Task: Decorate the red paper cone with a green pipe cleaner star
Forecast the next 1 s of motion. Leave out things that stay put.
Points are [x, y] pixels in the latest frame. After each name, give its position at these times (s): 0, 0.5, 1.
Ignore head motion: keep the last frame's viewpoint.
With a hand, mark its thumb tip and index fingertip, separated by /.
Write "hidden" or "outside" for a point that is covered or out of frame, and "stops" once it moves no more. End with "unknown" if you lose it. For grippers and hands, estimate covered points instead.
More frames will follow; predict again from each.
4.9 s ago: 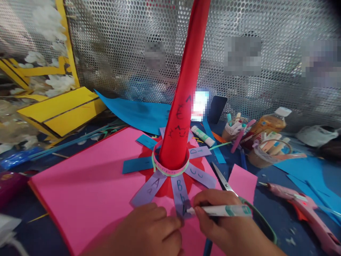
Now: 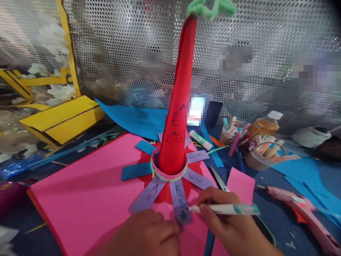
white and teal marker pen: [225, 209] [243, 224] [264, 210]
right hand: [200, 205]/[198, 214] [211, 205]/[205, 213] [232, 189]/[230, 202]

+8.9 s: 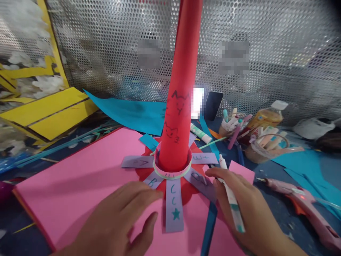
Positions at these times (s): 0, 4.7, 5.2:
white and teal marker pen: [231, 198] [225, 233] [225, 236]
right hand: [219, 183]/[207, 175] [200, 230]/[187, 232] [203, 229]/[188, 235]

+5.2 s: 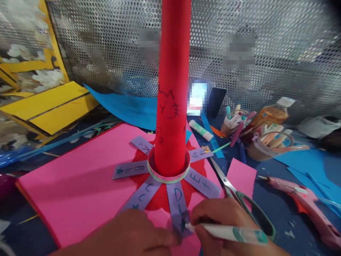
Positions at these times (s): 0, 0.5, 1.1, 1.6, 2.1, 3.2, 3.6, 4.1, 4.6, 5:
red paper cone with green star and lettered tabs: [171, 121] [171, 121] [169, 136] [177, 132] [174, 128] stops
white and teal marker pen: [226, 232] [251, 206] [270, 197] [275, 200] [235, 192] [245, 216] [231, 231] [223, 238] [221, 243] [222, 244]
right hand: [204, 225]/[189, 230] [221, 189]/[209, 187] [246, 176]/[226, 167] [251, 181]/[231, 171] [222, 185]/[212, 173] [215, 198]/[202, 193] [194, 222]/[187, 219] [194, 227]/[184, 229] [195, 231]/[183, 236] [194, 238]/[179, 243]

